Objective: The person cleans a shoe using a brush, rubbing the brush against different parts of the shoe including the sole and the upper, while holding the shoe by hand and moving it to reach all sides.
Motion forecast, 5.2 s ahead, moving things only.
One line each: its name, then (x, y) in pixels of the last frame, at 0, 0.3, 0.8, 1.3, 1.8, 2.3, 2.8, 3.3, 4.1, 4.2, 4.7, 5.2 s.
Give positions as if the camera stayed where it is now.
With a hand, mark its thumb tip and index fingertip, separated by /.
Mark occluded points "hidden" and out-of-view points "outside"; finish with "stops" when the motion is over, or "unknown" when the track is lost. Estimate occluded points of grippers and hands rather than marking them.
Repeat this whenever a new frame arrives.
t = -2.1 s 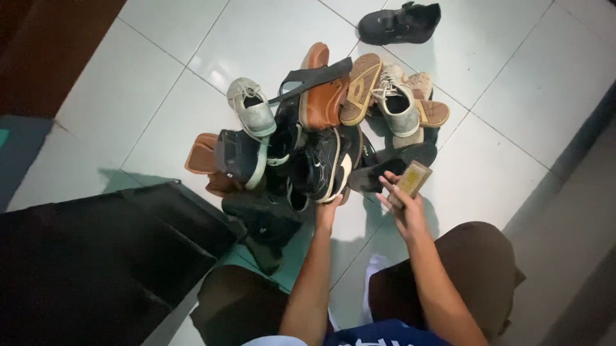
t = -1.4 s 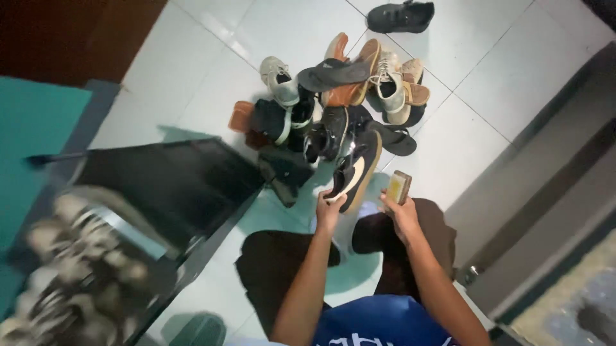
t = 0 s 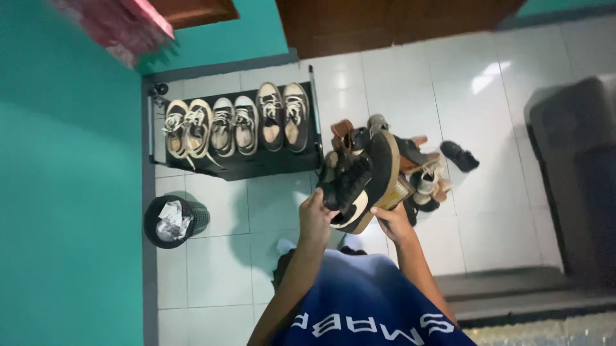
black sneaker with white swoosh and gum sole: (364, 185) (308, 185) (217, 205) (167, 226) (138, 202) (113, 214) (61, 237) (75, 250) (55, 242) (49, 246) (52, 251) (49, 244)
wooden shoe brush: (395, 193) (343, 187) (251, 187) (194, 195) (166, 173) (146, 188) (49, 258) (102, 207) (57, 242) (54, 235) (49, 226) (23, 269)
left hand: (316, 193)/(327, 192) (263, 204)/(275, 198) (168, 231)/(183, 220) (161, 249)/(159, 247) (135, 239)/(119, 232) (98, 243)/(107, 238) (62, 261)/(69, 249) (54, 281)/(72, 273) (35, 290)/(57, 282) (28, 294)/(52, 283) (37, 294)/(50, 285) (19, 297)/(38, 289)
right hand: (371, 210)/(375, 181) (322, 208)/(324, 177) (242, 207)/(244, 190) (185, 210)/(189, 206) (149, 181)/(159, 181) (132, 199)/(144, 195) (52, 273)/(50, 243) (98, 215)/(108, 197) (63, 250)/(55, 224) (59, 247)/(52, 220) (53, 238)/(49, 212) (28, 281)/(14, 250)

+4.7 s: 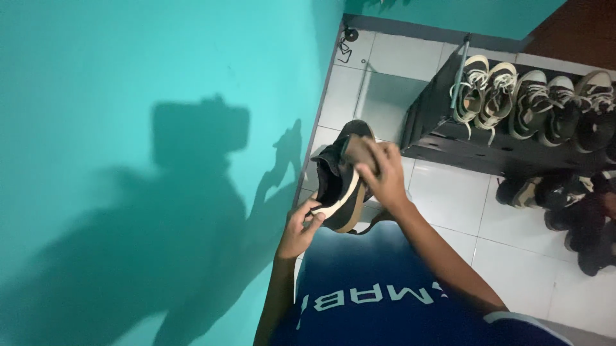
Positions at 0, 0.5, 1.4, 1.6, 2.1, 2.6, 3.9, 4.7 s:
black sneaker with white swoosh and gum sole: (342, 178) (337, 170) (337, 179) (335, 185) (336, 188) (341, 188) (341, 200) (328, 188)
wooden shoe brush: (360, 154) (347, 188) (372, 151) (368, 151) (384, 149) (393, 147) (388, 153) (360, 174)
left hand: (324, 213)/(323, 208) (304, 209)/(307, 206) (307, 207)/(309, 207) (305, 206)/(306, 208) (294, 204)/(299, 209) (302, 204)/(303, 209) (302, 212)/(302, 212) (294, 199)/(296, 195)
right hand: (357, 167)/(367, 140) (345, 201)/(347, 167) (362, 169)/(371, 140) (359, 167)/(369, 139) (376, 164)/(389, 138) (384, 158)/(397, 136) (382, 159)/(388, 149) (356, 187)/(361, 163)

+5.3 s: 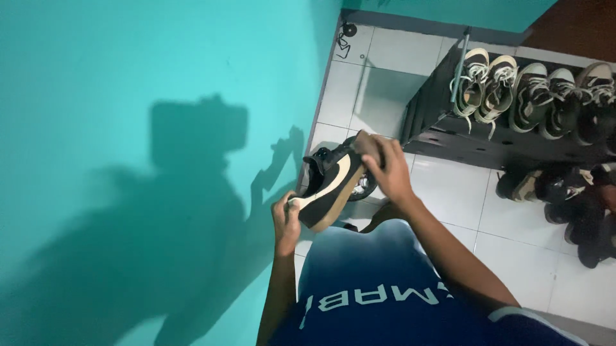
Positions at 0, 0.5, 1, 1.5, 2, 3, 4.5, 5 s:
black sneaker with white swoosh and gum sole: (330, 185) (327, 191) (334, 187) (313, 165) (315, 167) (322, 168) (315, 165) (318, 158)
wooden shoe brush: (369, 149) (355, 167) (389, 155) (334, 188) (347, 165) (367, 158) (358, 161) (351, 172)
left hand: (296, 201)/(297, 199) (298, 204)/(297, 204) (289, 199)/(294, 195) (304, 186)/(307, 180) (313, 181)/(319, 176) (321, 184)/(332, 180) (323, 184)/(328, 183) (330, 191)/(331, 189)
right hand: (365, 159)/(376, 138) (353, 179)/(361, 153) (394, 158)/(392, 155) (333, 208)/(339, 174) (344, 181)/(358, 151) (359, 170)/(377, 146) (353, 173)/(366, 144) (349, 188)/(356, 155)

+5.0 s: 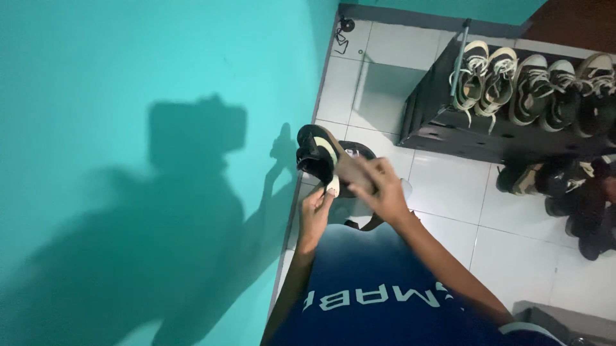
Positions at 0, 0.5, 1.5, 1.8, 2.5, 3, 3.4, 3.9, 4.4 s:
black sneaker with white swoosh and gum sole: (320, 159) (331, 159) (342, 158) (338, 173) (340, 170) (345, 184) (350, 190) (335, 193) (338, 183)
wooden shoe brush: (353, 173) (349, 180) (334, 195) (386, 146) (344, 184) (367, 176) (406, 155) (390, 166) (411, 143)
left hand: (332, 191)/(333, 189) (310, 192)/(306, 185) (302, 189)/(299, 184) (298, 193)/(306, 191) (300, 198)/(303, 197) (314, 202)/(310, 208) (313, 206)/(311, 209) (290, 207)/(297, 203) (283, 202)/(289, 206)
right hand: (351, 189)/(358, 156) (344, 196)/(350, 166) (329, 214)/(334, 178) (379, 156)/(395, 134) (338, 199)/(348, 166) (365, 187)/(379, 158) (396, 165)/(415, 144) (383, 180)/(398, 154) (407, 153)/(420, 128)

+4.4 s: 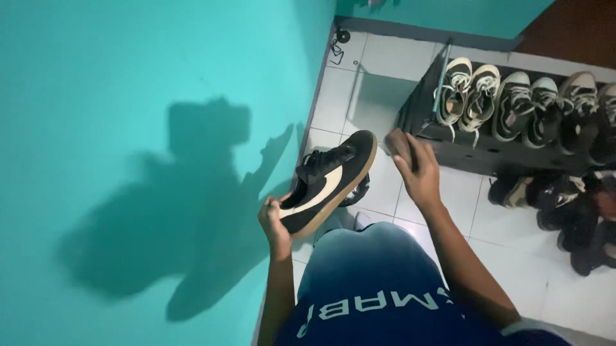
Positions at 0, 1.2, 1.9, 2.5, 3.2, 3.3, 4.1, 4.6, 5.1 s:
black sneaker with white swoosh and gum sole: (327, 185) (336, 193) (331, 196) (336, 202) (332, 203) (327, 200) (333, 194) (335, 194) (343, 193)
wooden shoe brush: (399, 147) (396, 155) (389, 162) (402, 157) (383, 171) (368, 174) (373, 170) (387, 164) (409, 155)
left hand: (273, 202)/(279, 206) (283, 202)/(287, 211) (289, 210)/(281, 213) (296, 220)/(286, 225) (294, 224)/(285, 227) (293, 219)/(284, 223) (299, 218)/(288, 223) (299, 217)/(291, 225) (307, 219)/(296, 224)
right hand: (395, 157)/(408, 132) (393, 167)/(404, 143) (386, 173)/(398, 148) (393, 167)/(410, 143) (378, 182)/(389, 153) (369, 188)/(378, 160) (373, 180)/(385, 152) (380, 175)/(396, 149) (399, 162)/(416, 140)

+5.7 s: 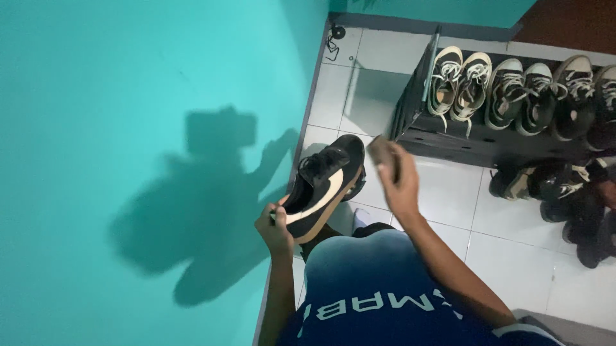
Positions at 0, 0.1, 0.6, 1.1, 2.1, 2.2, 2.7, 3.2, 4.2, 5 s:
black sneaker with white swoosh and gum sole: (322, 188) (320, 190) (320, 197) (316, 197) (332, 171) (333, 172) (325, 176) (322, 181) (315, 166) (314, 173)
wooden shoe brush: (383, 158) (358, 174) (375, 159) (387, 149) (362, 139) (370, 128) (345, 172) (351, 155) (333, 175) (339, 190)
left hand: (279, 209)/(281, 217) (277, 207)/(278, 216) (267, 211)/(273, 219) (260, 208)/(271, 215) (293, 198)/(309, 190) (294, 198)/(308, 193) (290, 203)/(309, 198) (285, 205)/(303, 203) (281, 189)/(296, 184) (281, 184)/(299, 182)
right hand: (377, 168)/(389, 145) (358, 184)/(367, 156) (375, 169)/(385, 145) (387, 156)/(394, 136) (356, 150)/(368, 127) (368, 134)/(379, 118) (350, 186)/(351, 163) (356, 150)/(353, 151) (334, 192)/(342, 171) (338, 197)/(346, 189)

